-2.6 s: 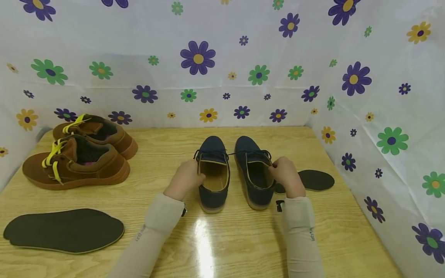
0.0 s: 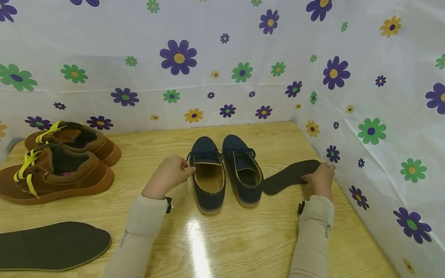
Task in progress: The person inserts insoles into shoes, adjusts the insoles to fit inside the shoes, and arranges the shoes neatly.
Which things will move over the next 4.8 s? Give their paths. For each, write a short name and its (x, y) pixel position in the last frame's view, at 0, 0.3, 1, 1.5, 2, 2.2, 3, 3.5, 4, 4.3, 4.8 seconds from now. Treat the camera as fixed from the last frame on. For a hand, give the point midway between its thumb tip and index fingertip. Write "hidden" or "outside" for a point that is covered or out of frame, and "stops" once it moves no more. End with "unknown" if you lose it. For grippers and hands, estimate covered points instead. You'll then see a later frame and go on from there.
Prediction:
black insole: (290, 175) (291, 170) (258, 152) (221, 160) (231, 147) (233, 148) (250, 145) (242, 182) (225, 194) (218, 191) (214, 189)
left hand: (187, 166) (188, 166) (212, 155) (214, 154) (204, 150) (203, 149) (194, 143) (196, 160) stops
right hand: (300, 168) (301, 155) (252, 140) (223, 156) (225, 147) (226, 148) (240, 150) (233, 175) (217, 187) (209, 181) (201, 173)

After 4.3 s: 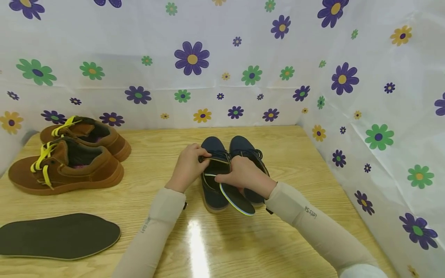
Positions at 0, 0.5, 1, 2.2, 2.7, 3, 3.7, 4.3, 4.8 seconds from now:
black insole: (228, 188) (224, 188) (214, 176) (217, 175) (215, 172) stops
right hand: (218, 179) (210, 171) (209, 188) (217, 184) (213, 179) (209, 175) (206, 174) (210, 186) (210, 187)

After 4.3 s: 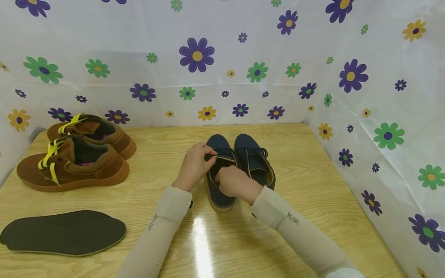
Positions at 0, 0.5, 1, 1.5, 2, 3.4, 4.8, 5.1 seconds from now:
navy blue shoe: (220, 162) (221, 163) (226, 172) (238, 171) (256, 185) (256, 185) (256, 185) (249, 172)
navy blue shoe: (255, 164) (255, 164) (255, 164) (257, 169) (264, 171) (263, 171) (258, 168) (257, 168)
black insole: (216, 171) (218, 171) (224, 177) stops
left hand: (210, 156) (212, 155) (213, 156) (216, 156) (238, 157) (242, 144) (206, 154) (204, 169)
right hand: (215, 185) (214, 185) (247, 167) (251, 165) (249, 156) (252, 146) (264, 166) (260, 166)

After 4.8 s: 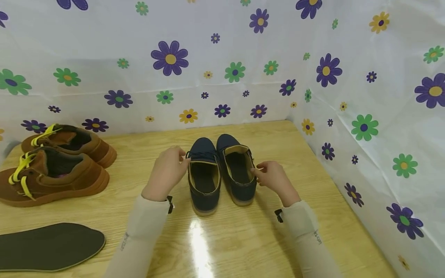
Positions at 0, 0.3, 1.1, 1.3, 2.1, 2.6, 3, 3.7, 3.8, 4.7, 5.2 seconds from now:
navy blue shoe: (204, 175) (202, 173) (203, 172) (205, 171) (206, 171) (204, 175) (204, 173) (205, 173) (204, 172) (216, 167) (224, 162)
navy blue shoe: (237, 168) (237, 168) (245, 164) (249, 163) (253, 160) (256, 154) (256, 154) (256, 154) (256, 154) (254, 161) (254, 161)
black insole: (204, 179) (204, 180) (204, 179) (206, 178) (208, 176) (209, 177) (209, 173) (208, 173) (208, 173) (215, 168) (223, 162)
left hand: (184, 157) (183, 172) (186, 175) (188, 175) (190, 162) (195, 159) (195, 152) (191, 152) (189, 154) (200, 168) (207, 163)
right hand: (246, 166) (242, 166) (250, 164) (255, 159) (247, 147) (210, 159) (209, 150) (213, 151) (219, 150) (263, 163) (262, 163)

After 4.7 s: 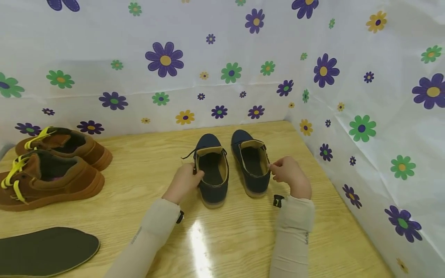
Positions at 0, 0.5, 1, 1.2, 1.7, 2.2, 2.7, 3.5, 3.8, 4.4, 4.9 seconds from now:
navy blue shoe: (211, 170) (219, 164) stops
black insole: (211, 170) (219, 164) stops
brown shoe with yellow laces: (66, 144) (66, 144) (66, 144) (66, 144) (66, 144) (66, 144) (66, 144) (48, 141) (49, 141) (55, 142) (67, 141)
left hand: (196, 170) (204, 165) (208, 163) (208, 162) (208, 160) (200, 166) (149, 145) (81, 137) (86, 144) (91, 145) (98, 152)
right hand: (260, 165) (259, 164) (259, 163) (259, 162) (259, 159) (255, 161) (252, 158) stops

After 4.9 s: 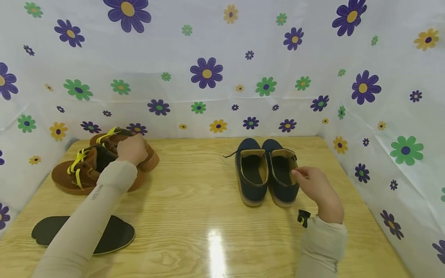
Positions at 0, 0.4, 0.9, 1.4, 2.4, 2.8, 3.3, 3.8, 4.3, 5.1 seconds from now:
brown shoe with yellow laces: (118, 140) (137, 145) (162, 150) (182, 158) (210, 166) (213, 166) (217, 168) (218, 169) stops
left hand: (142, 151) (154, 154) (171, 159) (184, 167) (206, 177) (210, 177) (213, 180) (214, 182) (208, 183) (102, 205)

